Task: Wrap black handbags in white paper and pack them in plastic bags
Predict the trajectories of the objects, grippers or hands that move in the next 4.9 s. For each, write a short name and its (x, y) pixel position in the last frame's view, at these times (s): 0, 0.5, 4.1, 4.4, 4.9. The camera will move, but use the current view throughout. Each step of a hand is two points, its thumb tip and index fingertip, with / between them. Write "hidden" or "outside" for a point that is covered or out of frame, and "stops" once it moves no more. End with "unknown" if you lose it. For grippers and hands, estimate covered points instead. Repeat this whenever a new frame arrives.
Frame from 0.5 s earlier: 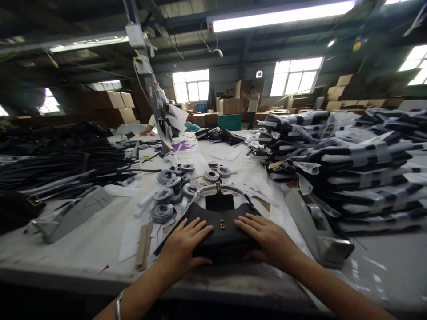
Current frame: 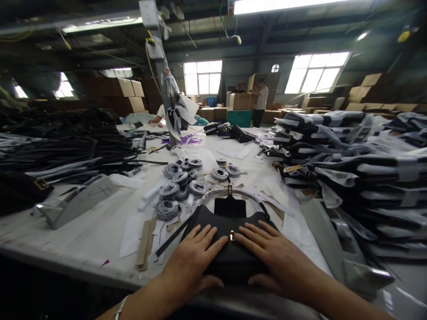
thin white wrapping sheet: hidden hidden (231, 232) (244, 234) (239, 231)
left hand: (218, 283)/(225, 238) (207, 265)/(225, 255) unknown
right hand: (257, 281)/(236, 237) (258, 267)/(235, 255) (243, 281)/(221, 234) (248, 277)/(232, 244) (235, 256)/(224, 247)

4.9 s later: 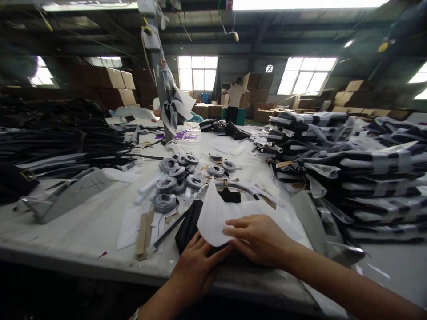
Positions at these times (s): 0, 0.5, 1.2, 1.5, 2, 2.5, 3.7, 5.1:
thin white wrapping sheet: (237, 218) (232, 223) (233, 224) stops
left hand: (211, 265)/(233, 246) (215, 268)/(232, 250) (223, 243)/(230, 225) (224, 250)/(232, 230) (225, 260)/(233, 237) (219, 253)/(230, 236) (218, 262)/(228, 238) (218, 269)/(233, 244)
right hand: (234, 240)/(223, 232) (234, 250)/(220, 230) (235, 261)/(224, 230) (251, 264)/(241, 229) (250, 263)/(235, 234) (242, 241)/(234, 237) (248, 249)/(226, 236) (249, 250)/(229, 234)

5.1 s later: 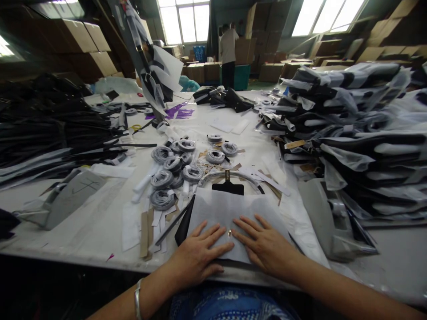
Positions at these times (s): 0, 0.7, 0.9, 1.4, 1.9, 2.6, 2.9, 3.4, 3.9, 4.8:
black handbag with gold clasp: (230, 228) (230, 228) (230, 228) (225, 224) (224, 218) (225, 230) (225, 224) (225, 230) stops
thin white wrapping sheet: (234, 225) (228, 225) (227, 222) (224, 217) (224, 213) (225, 226) (225, 220) (226, 231) (227, 234) (231, 234)
left hand: (220, 268)/(234, 245) (211, 258)/(219, 243) (207, 248)/(217, 233) (216, 215)/(215, 205) (217, 209)/(213, 201) (214, 212)/(216, 203) (218, 209)/(222, 209) (222, 249)/(225, 217) (223, 254)/(224, 218) (222, 257)/(226, 221)
right hand: (250, 248)/(230, 232) (243, 255)/(228, 232) (241, 243)/(229, 233) (242, 212)/(235, 203) (241, 205)/(236, 202) (238, 207)/(235, 207) (239, 209)/(232, 206) (236, 239)/(230, 211) (234, 245)/(228, 214) (221, 195)/(215, 194)

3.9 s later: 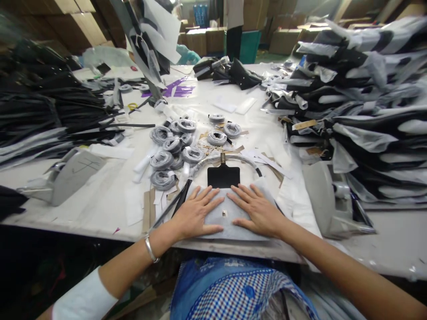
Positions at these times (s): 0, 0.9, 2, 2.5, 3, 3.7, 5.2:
left hand: (222, 231)/(224, 198) (221, 233)/(226, 202) (213, 236)/(231, 231) (213, 241)/(232, 232) (216, 236)/(234, 229) (218, 238)/(231, 228) unknown
right hand: (233, 223)/(228, 195) (222, 176)/(216, 175) (228, 217)/(221, 216) (226, 212)/(224, 214) (240, 230)/(232, 208) (249, 216)/(238, 208) (236, 111)/(239, 107)

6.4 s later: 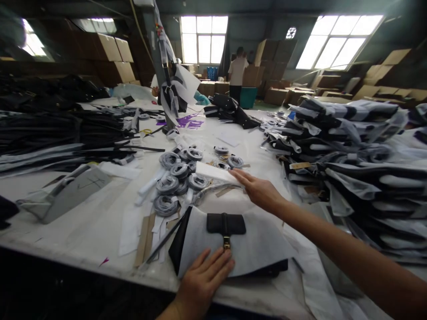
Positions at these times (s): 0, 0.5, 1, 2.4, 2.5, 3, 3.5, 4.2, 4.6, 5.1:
flat white foam pad: (218, 173) (221, 248) (223, 249) (229, 252) (228, 251) (229, 252) (233, 250) (244, 259) (243, 259) (240, 256)
long white foam roll: (189, 196) (189, 196) (189, 196) (188, 185) (197, 164) (203, 172) (210, 200) (238, 266) hidden hidden
left hand: (217, 273)/(233, 262) (216, 273)/(233, 263) (217, 273)/(233, 264) (225, 268)/(236, 253) (224, 267)/(236, 253) (226, 269)/(236, 252) (220, 265)/(236, 250) (230, 280)/(236, 246) (220, 265)/(236, 250) (229, 265)/(242, 251)
right hand: (249, 187)/(231, 171) (253, 248)/(230, 232) (251, 251)/(229, 237) (188, 187)/(179, 188) (195, 168)/(187, 161) (182, 186)/(183, 184) (272, 220)/(253, 198) (253, 288)/(241, 277) (264, 285)/(249, 272) (265, 271)/(249, 257)

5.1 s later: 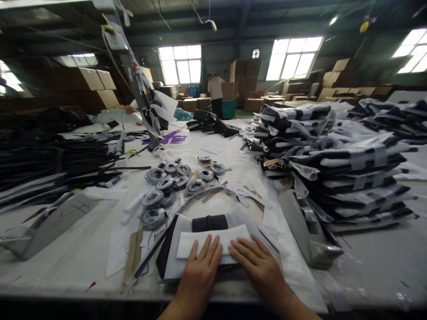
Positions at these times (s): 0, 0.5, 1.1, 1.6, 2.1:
black handbag with gold clasp: (212, 246) (212, 244) (207, 242) (204, 233) (201, 226)
thin white wrapping sheet: (213, 246) (214, 244) (205, 240) (200, 229) (193, 219)
flat white foam pad: (213, 244) (214, 240) (205, 234) (199, 224) (193, 215)
long white foam roll: hidden hidden hidden (230, 225) (221, 217)
left hand: (214, 261)/(225, 245) (212, 262)/(226, 245) (213, 266)/(217, 238) (198, 247)/(209, 225) (195, 238)/(201, 212)
right hand: (243, 257)/(229, 247) (246, 282)/(240, 292) (235, 289)/(237, 295) (258, 264)/(250, 255) (239, 259)/(236, 258)

